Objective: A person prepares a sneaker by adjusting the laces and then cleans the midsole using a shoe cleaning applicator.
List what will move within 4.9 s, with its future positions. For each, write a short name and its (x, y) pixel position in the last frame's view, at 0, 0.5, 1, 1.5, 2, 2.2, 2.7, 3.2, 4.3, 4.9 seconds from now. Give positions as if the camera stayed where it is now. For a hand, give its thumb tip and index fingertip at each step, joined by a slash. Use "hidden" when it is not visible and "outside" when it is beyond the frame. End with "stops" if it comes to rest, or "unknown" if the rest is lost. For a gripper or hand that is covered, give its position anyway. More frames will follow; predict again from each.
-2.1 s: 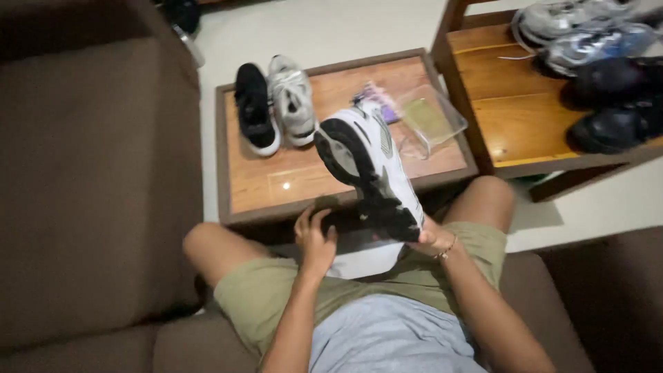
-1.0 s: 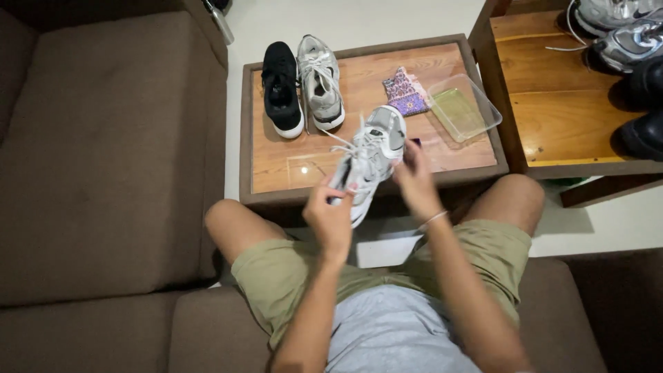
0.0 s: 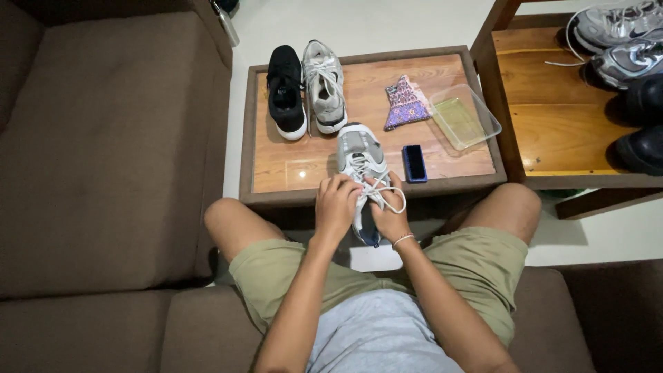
white shoelace: (368, 184) (356, 183) (364, 176) (355, 183) (358, 181) (352, 185) (360, 176) (360, 173) (363, 174) (361, 166)
left hand: (360, 191)/(358, 190) (300, 181)/(304, 188) (375, 193)/(376, 175) (331, 121)/(339, 121) (366, 191)/(365, 181) (357, 190)/(350, 185) (353, 182)/(353, 176) (363, 185)/(350, 197) (350, 180)/(350, 177) (361, 176)/(358, 179)
right hand: (373, 200)/(366, 176) (384, 193)/(377, 171) (381, 195)/(375, 173) (379, 199)/(371, 177) (375, 191)/(371, 175) (369, 194)/(365, 182) (412, 169)/(409, 175) (426, 173)/(437, 166) (376, 191)/(373, 184) (379, 187)/(378, 183)

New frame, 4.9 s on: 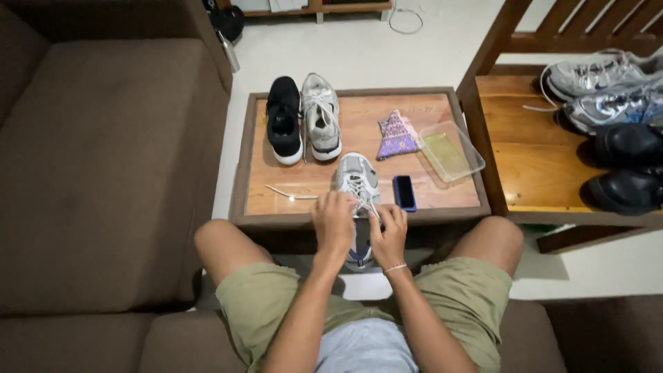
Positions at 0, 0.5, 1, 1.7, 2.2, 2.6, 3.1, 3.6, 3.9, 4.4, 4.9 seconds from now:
left hand: (353, 202)/(350, 204) (358, 215)/(357, 209) (316, 196)/(316, 194) (357, 199)/(352, 196) (317, 170)/(315, 170) (369, 203)/(362, 203) (361, 212)/(355, 212) (323, 207)/(318, 200) (350, 206)/(343, 192) (345, 204)/(341, 200) (339, 204)/(340, 195)
right hand: (371, 213)/(370, 209) (371, 219)/(369, 207) (372, 211)/(368, 204) (369, 209)/(374, 207) (371, 211)/(377, 208) (371, 209)/(378, 202) (371, 210)/(374, 200) (365, 211)/(359, 202) (358, 201)/(360, 200) (354, 198)/(357, 199) (351, 209)/(349, 188)

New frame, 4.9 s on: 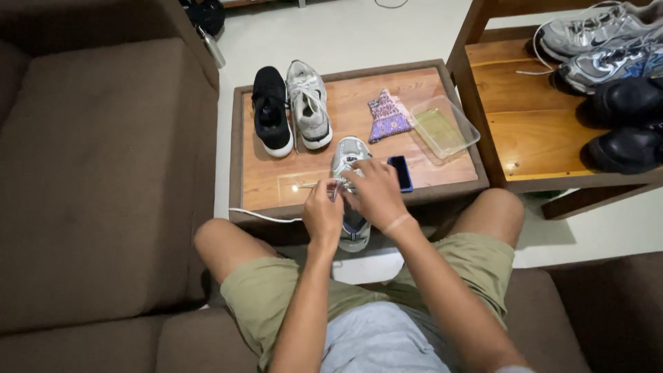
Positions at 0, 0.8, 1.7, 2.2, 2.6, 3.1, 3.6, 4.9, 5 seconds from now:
left hand: (335, 191)/(334, 183) (334, 192)/(335, 185) (340, 190)/(342, 178) (354, 181)/(350, 180) (343, 178)/(341, 176) (352, 173)/(350, 178) (347, 184)/(354, 174) (351, 181)/(351, 183) (352, 181)/(352, 184)
right hand: (348, 196)/(343, 175) (350, 196)/(343, 179) (368, 185)/(372, 164) (390, 244)/(388, 253) (361, 191)/(357, 177) stops

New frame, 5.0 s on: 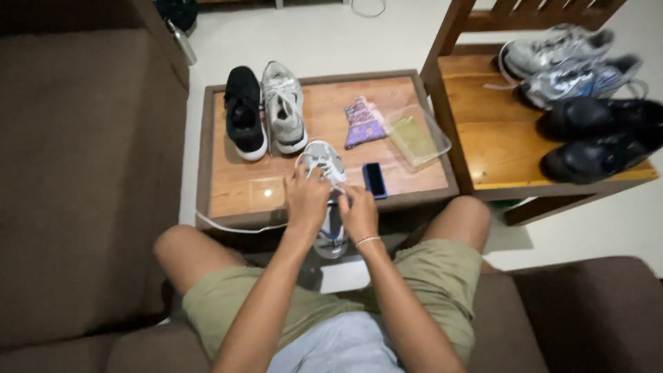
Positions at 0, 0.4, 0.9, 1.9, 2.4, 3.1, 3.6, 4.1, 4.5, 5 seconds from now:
white shoelace: (322, 170) (322, 172) (323, 172) (313, 176) (311, 185) (317, 177) (325, 179) (318, 177) (333, 180) (321, 180)
left hand: (328, 185)/(328, 187) (325, 181)/(325, 184) (326, 191)/(330, 178) (330, 190)/(327, 191) (250, 171)/(237, 161) (312, 193)/(309, 190) (310, 195)/(307, 190) stops
right hand: (342, 196)/(336, 184) (346, 195)/(341, 183) (343, 197)/(337, 184) (339, 192)/(336, 182) (346, 193)/(341, 181) (335, 186)/(338, 162) (348, 173)/(348, 171) (323, 191)/(325, 195) (381, 175)/(381, 177) (318, 189)/(318, 190)

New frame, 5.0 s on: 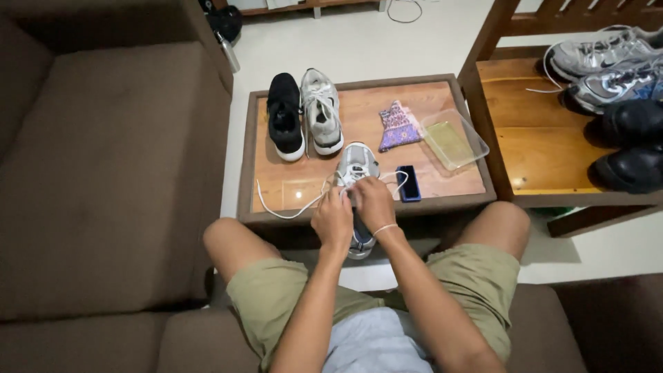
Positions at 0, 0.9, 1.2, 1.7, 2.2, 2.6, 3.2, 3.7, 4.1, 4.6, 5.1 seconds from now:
left hand: (344, 195)/(341, 192) (347, 188)/(344, 182) (336, 177)/(336, 175) (349, 185)/(355, 187) (335, 167)/(332, 146) (355, 180)/(355, 184) (323, 172)/(313, 162) (343, 195)/(339, 196) (340, 190)/(337, 191) (340, 193)/(338, 200) (333, 188)/(330, 191)
right hand: (353, 188)/(353, 189) (364, 192)/(362, 183) (376, 191)/(376, 187) (371, 199)/(372, 190) (374, 198)/(378, 190) (373, 197)/(386, 186) (371, 194)/(371, 177) (356, 189)/(355, 188) (359, 196)/(353, 173) (395, 175)/(403, 162) (405, 167)/(403, 168)

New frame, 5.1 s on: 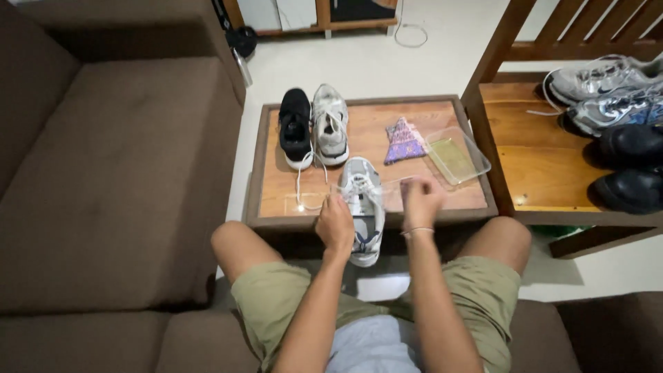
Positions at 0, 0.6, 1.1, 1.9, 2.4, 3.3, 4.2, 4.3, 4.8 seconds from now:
white shoelace: (364, 188) (355, 186) (357, 190) (358, 183) (343, 182) (355, 188) stops
left hand: (339, 197)/(336, 200) (343, 199)/(342, 201) (353, 199)/(350, 187) (366, 194)/(363, 186) (317, 176)/(310, 168) (341, 166)/(341, 165) (344, 192)/(322, 181) (355, 208)/(348, 194) (345, 197)/(343, 201)
right hand: (409, 180)/(408, 181) (358, 200)/(360, 199) (369, 207)/(371, 195) (374, 199)/(381, 200) (376, 202)/(382, 201) (374, 201)/(381, 199) (377, 200)/(379, 188) (364, 197)/(361, 187) (374, 188)/(380, 175)

